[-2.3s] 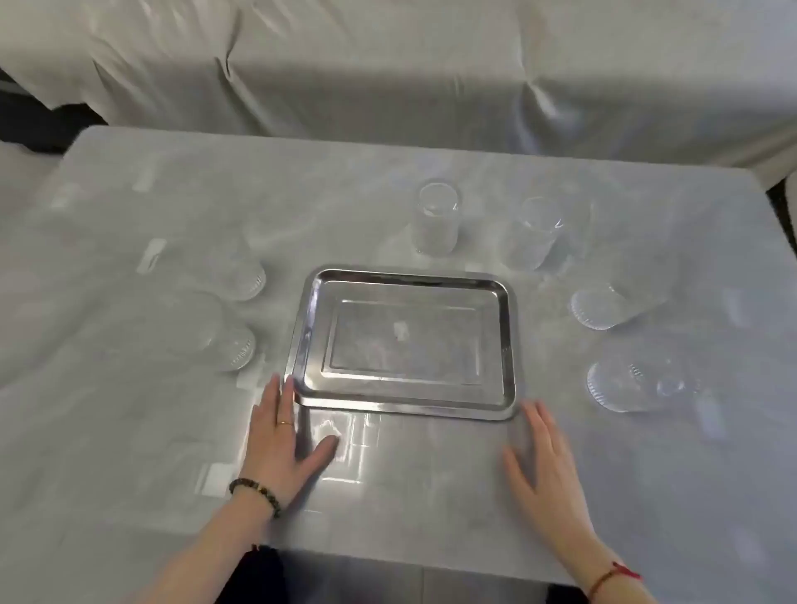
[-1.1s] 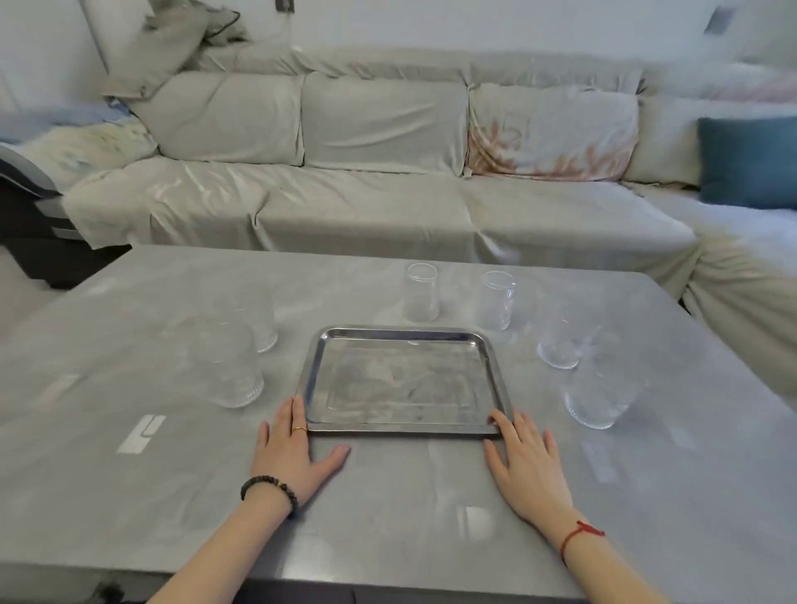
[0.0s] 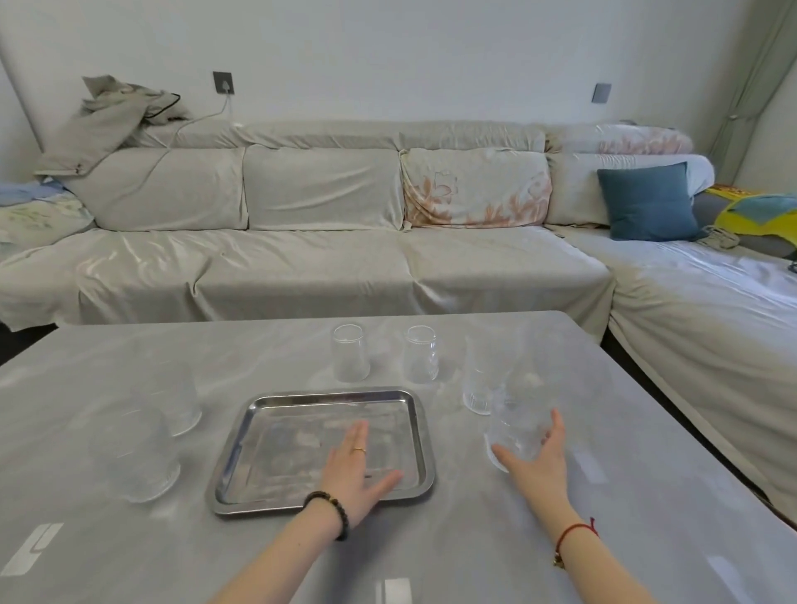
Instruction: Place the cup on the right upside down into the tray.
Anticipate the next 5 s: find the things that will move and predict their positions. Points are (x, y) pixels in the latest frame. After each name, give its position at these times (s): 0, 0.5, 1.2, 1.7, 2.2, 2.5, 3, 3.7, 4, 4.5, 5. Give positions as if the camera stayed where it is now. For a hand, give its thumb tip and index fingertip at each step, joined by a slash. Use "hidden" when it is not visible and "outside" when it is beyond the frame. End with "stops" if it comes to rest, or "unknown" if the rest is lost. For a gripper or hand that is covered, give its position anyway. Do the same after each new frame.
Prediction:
clear ribbed glass cup: (519, 430) (497, 420) (390, 392) (385, 398) stops
clear ribbed glass cup: (488, 377) (488, 377) (488, 377) (488, 377) (488, 377) (488, 377) (488, 377) (488, 377) (491, 378) (378, 377) (371, 432)
left hand: (400, 464)/(361, 413) (330, 478)/(296, 429) (254, 507)/(204, 458) (256, 505)/(206, 458) (257, 505)/(207, 456) (257, 504)/(208, 456) (257, 508)/(207, 457) (520, 384)/(469, 339) (514, 375)/(468, 341) (370, 380)/(362, 371) (371, 465)/(357, 416)
right hand: (492, 445)/(551, 407) (467, 432)/(502, 403) (372, 398)/(400, 360) (362, 402)/(382, 358) (365, 413)/(404, 360) (370, 415)/(404, 369) (383, 416)/(414, 367) (481, 409)/(499, 374) (479, 404)/(506, 369) (364, 401)/(402, 343) (352, 454)/(377, 396)

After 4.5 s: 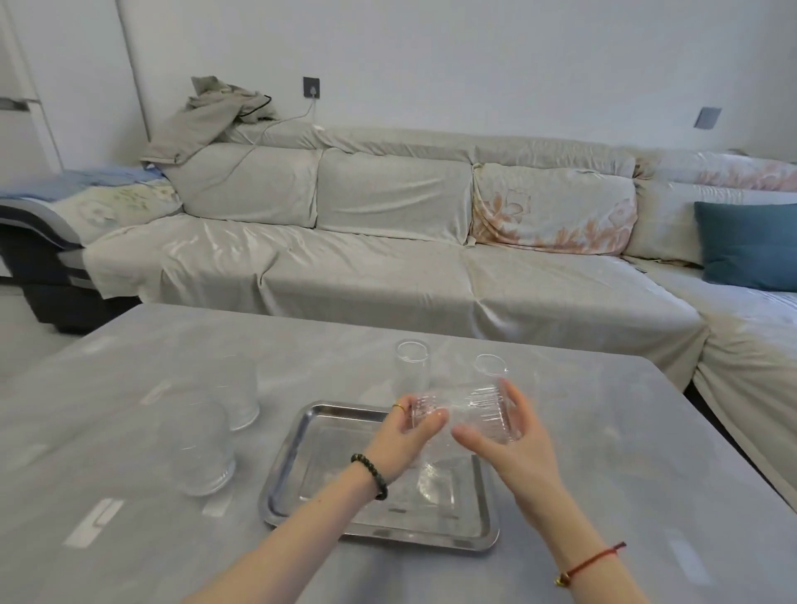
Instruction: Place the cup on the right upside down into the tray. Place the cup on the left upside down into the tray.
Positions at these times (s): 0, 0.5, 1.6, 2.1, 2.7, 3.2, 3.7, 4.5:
clear ribbed glass cup: (461, 412) (441, 468) (456, 479) stops
clear ribbed glass cup: (197, 446) (197, 446) (197, 446) (197, 446) (278, 440) (388, 422) (393, 424) (402, 424)
left hand: (452, 414)/(439, 400) (436, 504)/(423, 445) (389, 490)/(371, 435) (221, 453)/(147, 402) (256, 422)/(262, 422) (377, 447)/(362, 398) (389, 443)/(384, 408) (399, 445)/(372, 414)
right hand: (450, 440)/(488, 377) (418, 489)/(450, 428) (419, 443)/(429, 399) (233, 495)/(266, 441) (264, 438)/(267, 443) (354, 434)/(404, 398) (370, 433)/(415, 398) (389, 440)/(421, 436)

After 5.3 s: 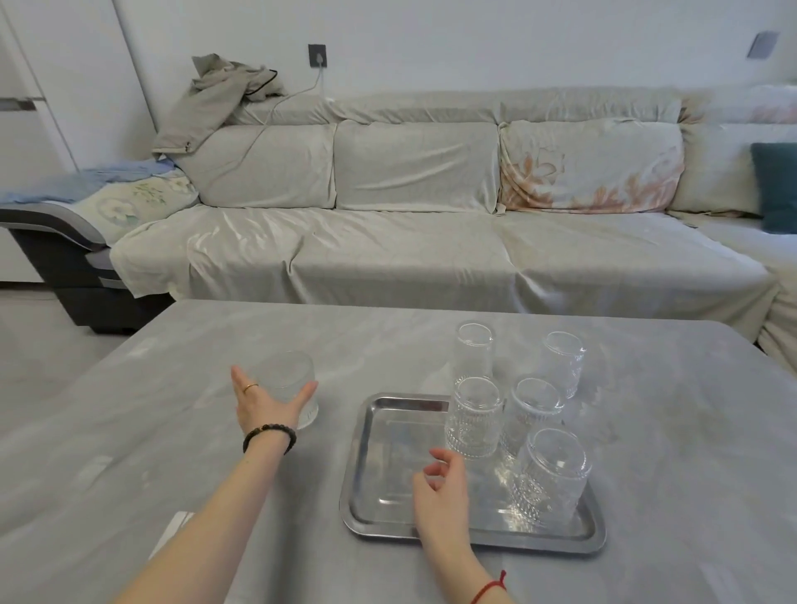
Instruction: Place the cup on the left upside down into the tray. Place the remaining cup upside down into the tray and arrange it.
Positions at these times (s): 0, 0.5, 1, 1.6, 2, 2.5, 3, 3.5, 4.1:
clear ribbed glass cup: (289, 390) (327, 402) (409, 415) stops
clear ribbed glass cup: (559, 364) (559, 364) (559, 364) (559, 364) (559, 364) (559, 364) (562, 362) (603, 318) (434, 482)
left hand: (314, 382)/(235, 366) (312, 384)/(299, 390) (377, 422)/(366, 395) (399, 442)/(380, 420) (404, 437)/(384, 419) (385, 429)/(371, 403) (354, 457)/(345, 430) (356, 461)/(344, 434) (340, 489)/(333, 457)
right hand: (416, 476)/(423, 453) (355, 443)/(373, 433) (380, 431)/(427, 390) (403, 445)/(436, 412) (412, 460)/(434, 413) (502, 370)/(499, 352) (542, 367)/(577, 345) (573, 328)/(613, 301) (405, 499)/(439, 442)

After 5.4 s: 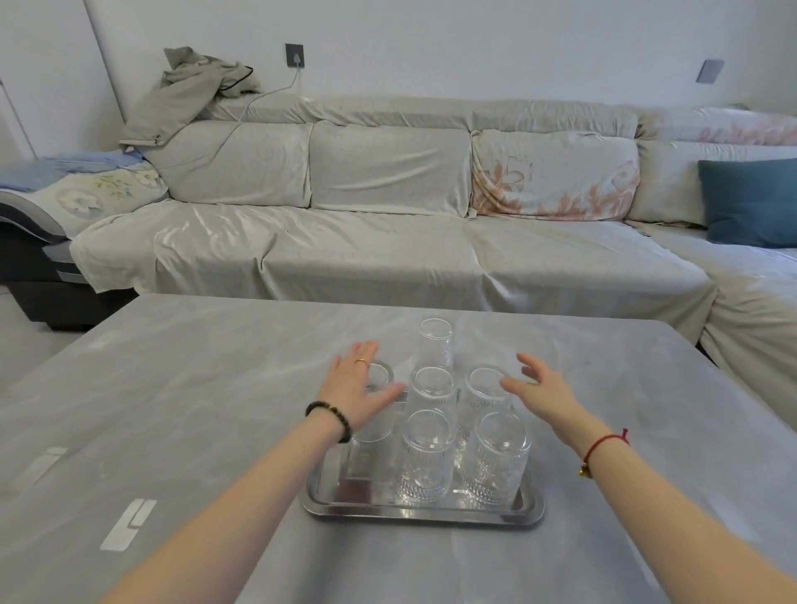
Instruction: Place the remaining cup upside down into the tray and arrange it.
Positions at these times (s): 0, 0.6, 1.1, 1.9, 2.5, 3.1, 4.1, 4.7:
clear ribbed glass cup: (435, 344) (435, 344) (435, 344) (435, 344) (431, 344) (357, 406) (351, 452) (353, 455)
left hand: (403, 382)/(375, 338) (445, 393)/(419, 370) (386, 380)/(339, 349) (336, 403)/(317, 382) (299, 452)/(285, 421) (296, 455)/(284, 429) (306, 482)/(309, 465) (352, 485)/(319, 443)
right hand: (498, 378)/(515, 354) (481, 390)/(493, 372) (471, 456)/(522, 388) (478, 359)/(505, 322) (416, 348)/(424, 315) (339, 426)/(332, 355) (330, 454)/(350, 392) (348, 513)/(358, 460)

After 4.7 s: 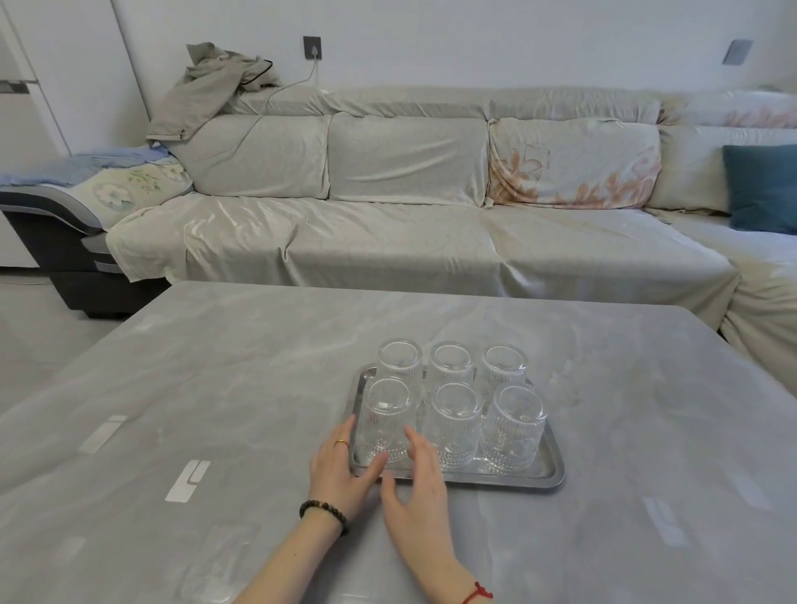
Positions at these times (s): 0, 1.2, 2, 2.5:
left hand: (386, 449)/(353, 413) (371, 356)/(363, 345) (395, 358)/(379, 356) (380, 355)/(379, 360)
right hand: (385, 470)/(394, 424) (498, 424)/(542, 382) (529, 343)/(516, 348) (550, 366)/(542, 357)

